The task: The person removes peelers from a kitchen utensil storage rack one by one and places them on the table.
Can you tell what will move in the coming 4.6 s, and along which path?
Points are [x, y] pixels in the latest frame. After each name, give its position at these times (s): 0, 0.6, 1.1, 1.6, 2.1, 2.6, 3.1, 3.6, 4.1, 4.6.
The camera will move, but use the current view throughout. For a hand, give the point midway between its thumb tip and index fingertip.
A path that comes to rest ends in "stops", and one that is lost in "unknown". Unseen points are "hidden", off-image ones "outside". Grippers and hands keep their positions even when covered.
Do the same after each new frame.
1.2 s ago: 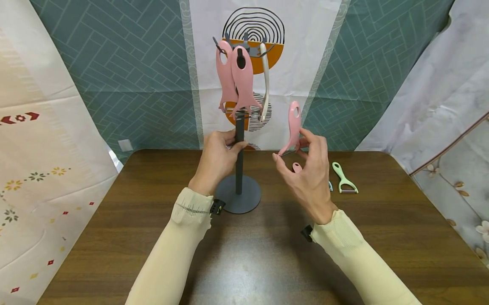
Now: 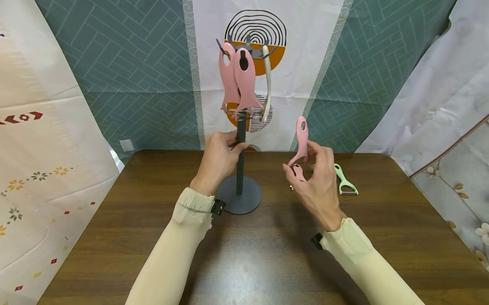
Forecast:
pink peeler: [303, 144] [304, 148] [304, 152] [304, 156] [304, 159] [306, 162] [308, 166] [308, 172] [307, 179] [306, 186]
right hand: [294, 154] [295, 161] [295, 167] [295, 171] [296, 174] [299, 178] [300, 183] [303, 188] [303, 196] [301, 201]

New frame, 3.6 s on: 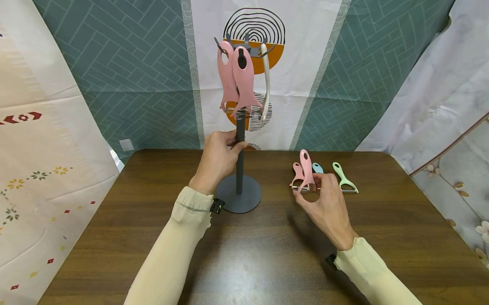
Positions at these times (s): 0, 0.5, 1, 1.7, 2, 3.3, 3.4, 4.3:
pink peeler: [307, 171] [307, 177] [305, 185] [304, 192] [304, 193] [306, 204] stops
right hand: [302, 187] [302, 194] [301, 200] [301, 204] [301, 207] [303, 217] [303, 218] [305, 221]

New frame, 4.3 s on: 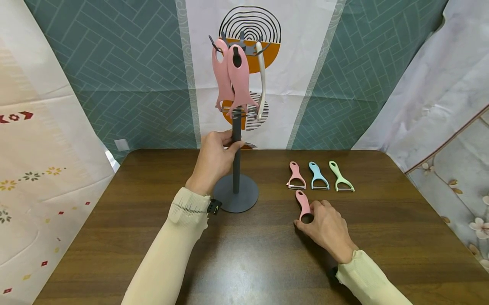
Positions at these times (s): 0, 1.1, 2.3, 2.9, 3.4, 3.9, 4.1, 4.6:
pink peeler: [305, 205] [304, 206] [300, 222] stops
right hand: [301, 220] [301, 217] [297, 199] [293, 190] [289, 184] [285, 178] [284, 176] [280, 172]

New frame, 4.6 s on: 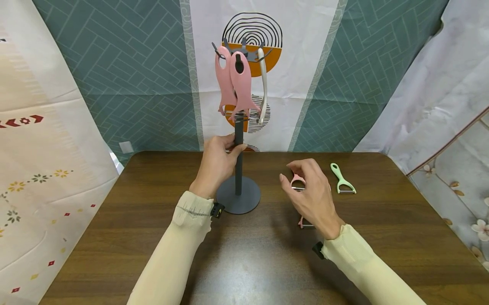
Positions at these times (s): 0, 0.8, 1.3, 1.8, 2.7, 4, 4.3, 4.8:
right hand: [282, 173] [276, 166] [274, 164] [273, 157] [273, 147] [270, 128] [269, 124] [267, 116]

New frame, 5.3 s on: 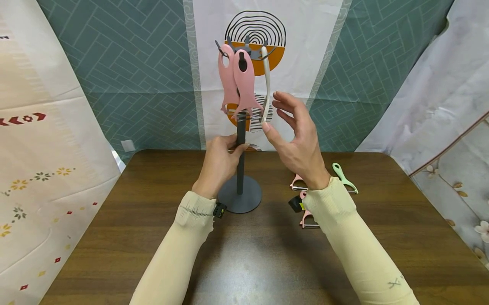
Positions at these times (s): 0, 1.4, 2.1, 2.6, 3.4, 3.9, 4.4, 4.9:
white peeler: [268, 85] [269, 84] [271, 83] [273, 82] [273, 80] [278, 77] [280, 77] [282, 82]
right hand: [268, 109] [261, 103] [263, 103] [264, 102] [264, 101] [267, 98] [269, 99] [270, 103]

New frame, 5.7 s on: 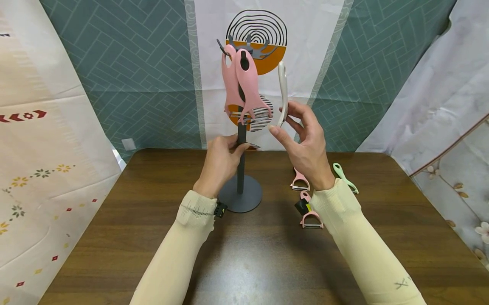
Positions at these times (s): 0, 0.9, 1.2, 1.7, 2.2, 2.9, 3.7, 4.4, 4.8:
white peeler: [284, 97] [288, 110] [289, 114] [293, 119] [295, 124] [301, 128] [313, 135] [319, 141] [324, 145]
right hand: [275, 115] [281, 128] [282, 132] [284, 137] [287, 140] [293, 144] [304, 152] [310, 158] [316, 161]

